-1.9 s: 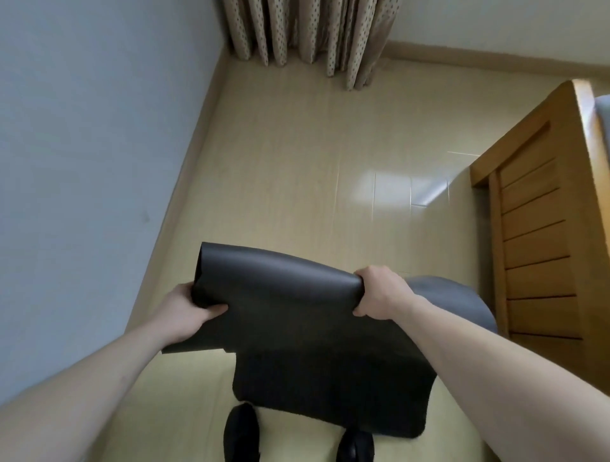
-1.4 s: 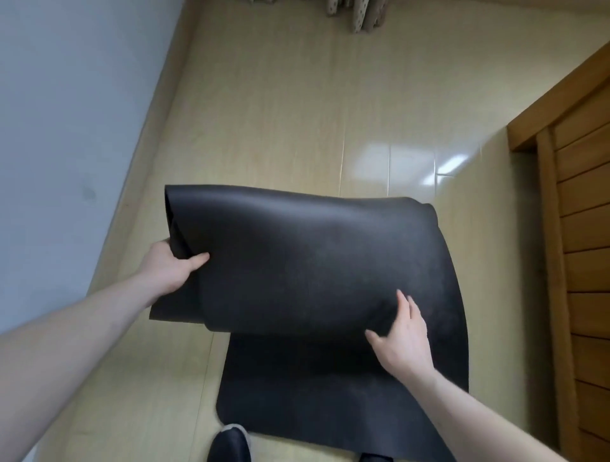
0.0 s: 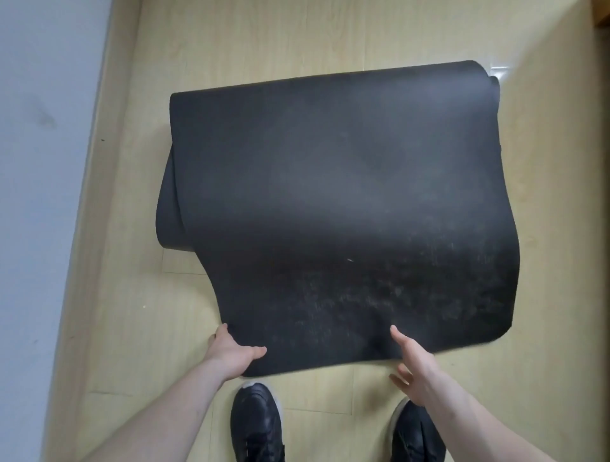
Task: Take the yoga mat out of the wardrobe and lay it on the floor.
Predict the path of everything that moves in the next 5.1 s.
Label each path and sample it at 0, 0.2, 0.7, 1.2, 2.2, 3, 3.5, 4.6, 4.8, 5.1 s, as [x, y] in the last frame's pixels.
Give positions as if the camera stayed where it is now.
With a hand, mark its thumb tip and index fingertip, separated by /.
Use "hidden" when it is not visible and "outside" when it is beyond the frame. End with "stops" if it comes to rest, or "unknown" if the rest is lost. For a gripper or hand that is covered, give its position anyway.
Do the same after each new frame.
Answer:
black yoga mat: [338, 210] [345, 207] [357, 162] outside hidden outside [318, 16] outside outside outside
left hand: [262, 349]/[222, 324] [256, 350]/[217, 331] [206, 312]/[176, 364] outside unknown
right hand: [387, 326]/[399, 347] [397, 339]/[394, 349] [434, 273]/[416, 276] outside unknown

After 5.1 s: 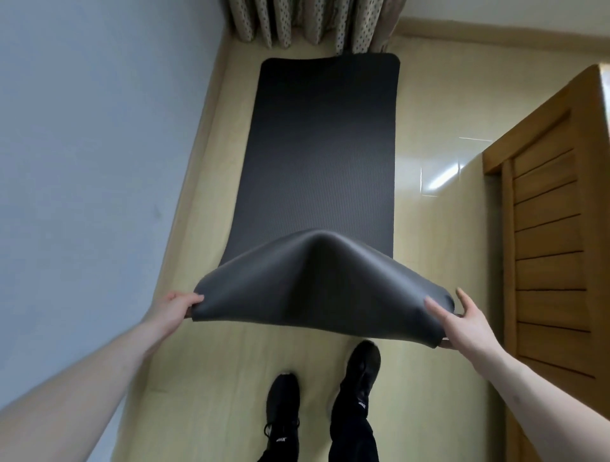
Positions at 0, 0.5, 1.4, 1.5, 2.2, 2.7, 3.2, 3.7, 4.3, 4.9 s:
black yoga mat: [315, 214] [311, 235] [310, 267] [310, 272] [300, 286] [300, 305] [297, 330] [292, 356] [294, 381] [294, 392]
left hand: [202, 293]/[200, 304] [182, 315]/[185, 322] [162, 394]/[160, 375] [155, 396]/[155, 389] [128, 432]/[120, 428] outside outside outside outside outside
right hand: [425, 300]/[454, 287] [434, 354]/[438, 355] [463, 426]/[486, 403] [471, 446]/[481, 415] outside/[464, 459] outside outside outside outside outside

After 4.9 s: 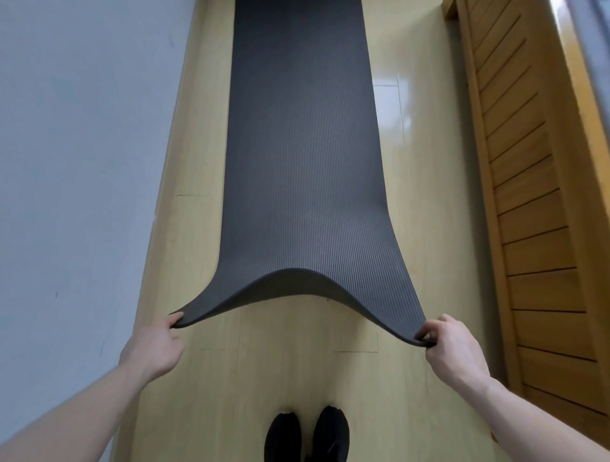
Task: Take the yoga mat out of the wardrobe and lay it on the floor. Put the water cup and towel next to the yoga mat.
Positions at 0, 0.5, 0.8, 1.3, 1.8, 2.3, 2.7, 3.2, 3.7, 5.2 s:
black yoga mat: [303, 143] [300, 188] [300, 212] [299, 203] [306, 170] [306, 170] [306, 170] [306, 170] hidden hidden
left hand: [168, 337]/[182, 308] [170, 379]/[171, 337] [172, 402]/[172, 360] [208, 411]/[207, 371] outside/[259, 432] unknown
right hand: [424, 346]/[415, 336] [414, 379]/[398, 371] [394, 393]/[387, 388] [388, 409]/[386, 404] outside/[427, 436] unknown

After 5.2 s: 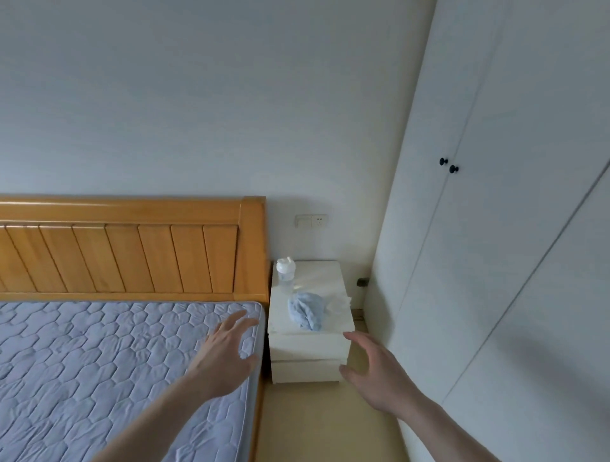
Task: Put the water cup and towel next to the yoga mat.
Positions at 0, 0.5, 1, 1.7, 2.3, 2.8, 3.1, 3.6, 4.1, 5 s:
translucent water cup with white lid: [286, 271] [286, 271] [286, 271] [286, 271] [288, 269] [289, 265] [314, 265] [427, 325] outside hidden
light blue towel: [307, 311] [307, 311] [307, 311] [307, 311] [302, 304] [316, 289] [341, 303] [422, 411] outside hidden
left hand: [259, 352]/[258, 315] [278, 281]/[278, 262] [283, 262]/[281, 250] [289, 273]/[293, 257] [287, 275]/[291, 260] [284, 270]/[294, 257] [309, 271]/[323, 259] [411, 332]/[449, 323] outside unknown
right hand: [342, 363]/[346, 328] [329, 298]/[333, 283] [327, 284]/[331, 279] [297, 288]/[314, 285] [304, 305]/[309, 297] [316, 283]/[316, 282] [343, 295]/[343, 292] [420, 404]/[428, 396] outside unknown

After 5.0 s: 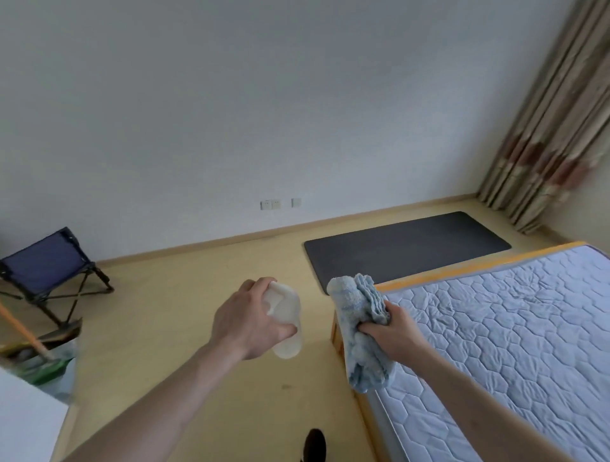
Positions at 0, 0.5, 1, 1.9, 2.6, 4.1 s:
translucent water cup with white lid: [284, 319] [270, 226] [276, 183] [331, 147] [375, 143] [511, 155]
light blue towel: [360, 330] [334, 257] [324, 210] [363, 172] [402, 165] [543, 179]
left hand: [299, 327]/[278, 278] [280, 229]/[267, 203] [281, 186]/[278, 169] [333, 147]/[335, 137] [376, 142]/[385, 136] [512, 155]/[517, 150]
right hand: [362, 329]/[363, 320] [334, 246]/[334, 241] [322, 199]/[324, 196] [361, 163]/[362, 160] [401, 157]/[406, 153] [544, 171]/[549, 170]

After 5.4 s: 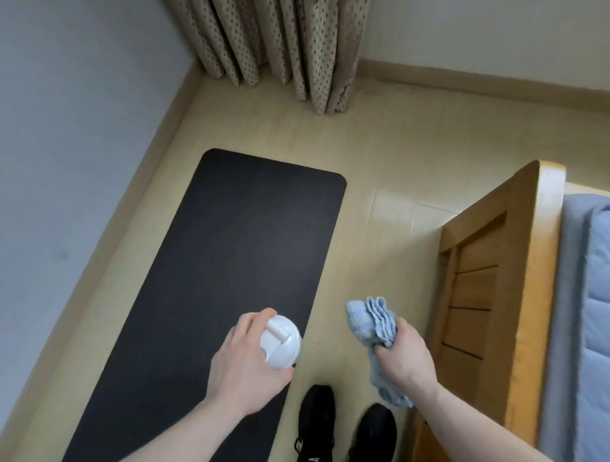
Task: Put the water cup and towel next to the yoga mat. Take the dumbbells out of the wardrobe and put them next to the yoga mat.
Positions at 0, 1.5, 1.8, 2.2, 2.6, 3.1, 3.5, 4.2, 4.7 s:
translucent water cup with white lid: [280, 342] [362, 255] [369, 264] [368, 262] [371, 268] [360, 274] [360, 274] [360, 274] hidden
light blue towel: [377, 343] [355, 327] [355, 327] [355, 327] [355, 327] [355, 327] [355, 327] [355, 327] hidden
left hand: [291, 367]/[277, 312] [364, 273]/[361, 235] [370, 281]/[367, 246] [367, 278]/[367, 245] [368, 283]/[369, 253] [365, 297]/[363, 260] [375, 322]/[387, 281] unknown
right hand: [379, 341]/[381, 335] [468, 320]/[460, 310] [465, 319]/[459, 309] [465, 317]/[460, 309] [466, 314]/[459, 307] [466, 320]/[460, 308] [501, 440]/[493, 380] unknown

